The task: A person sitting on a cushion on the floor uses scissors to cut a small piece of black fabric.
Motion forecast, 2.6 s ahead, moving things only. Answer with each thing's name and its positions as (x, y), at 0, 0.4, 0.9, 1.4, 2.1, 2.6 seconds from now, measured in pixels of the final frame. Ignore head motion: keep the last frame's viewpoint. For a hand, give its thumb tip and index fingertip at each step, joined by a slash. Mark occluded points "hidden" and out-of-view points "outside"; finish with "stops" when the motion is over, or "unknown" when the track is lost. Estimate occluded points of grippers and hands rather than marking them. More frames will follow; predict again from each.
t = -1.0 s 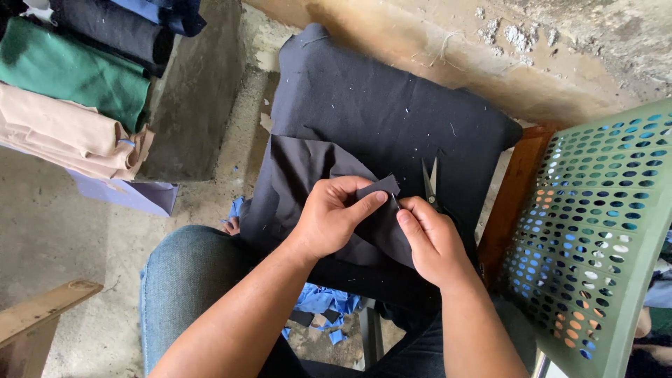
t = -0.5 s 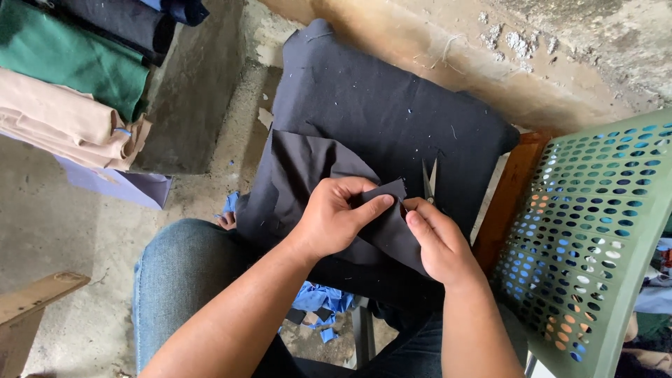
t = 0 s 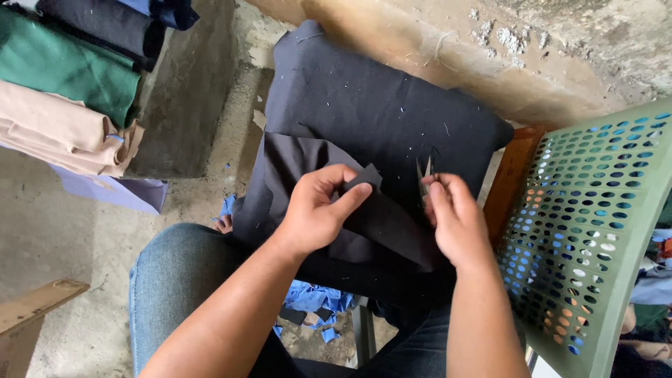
black fabric piece: (352, 205) (356, 203) (356, 205) (364, 210) (357, 215) (368, 237)
black-handled scissors: (424, 181) (424, 181) (424, 181) (424, 181) (428, 201) (457, 211)
small thread snips: (425, 191) (398, 158) stops
left hand: (363, 185)/(362, 196) (375, 193)/(373, 207) (360, 178)/(358, 190) (367, 178)/(369, 183) (364, 179)/(366, 186) (359, 183)/(354, 195)
right hand: (436, 185)/(424, 183) (404, 188)/(429, 150) (426, 226)/(440, 215) (425, 231)/(439, 226) (410, 232)/(435, 230) (438, 242)/(442, 227)

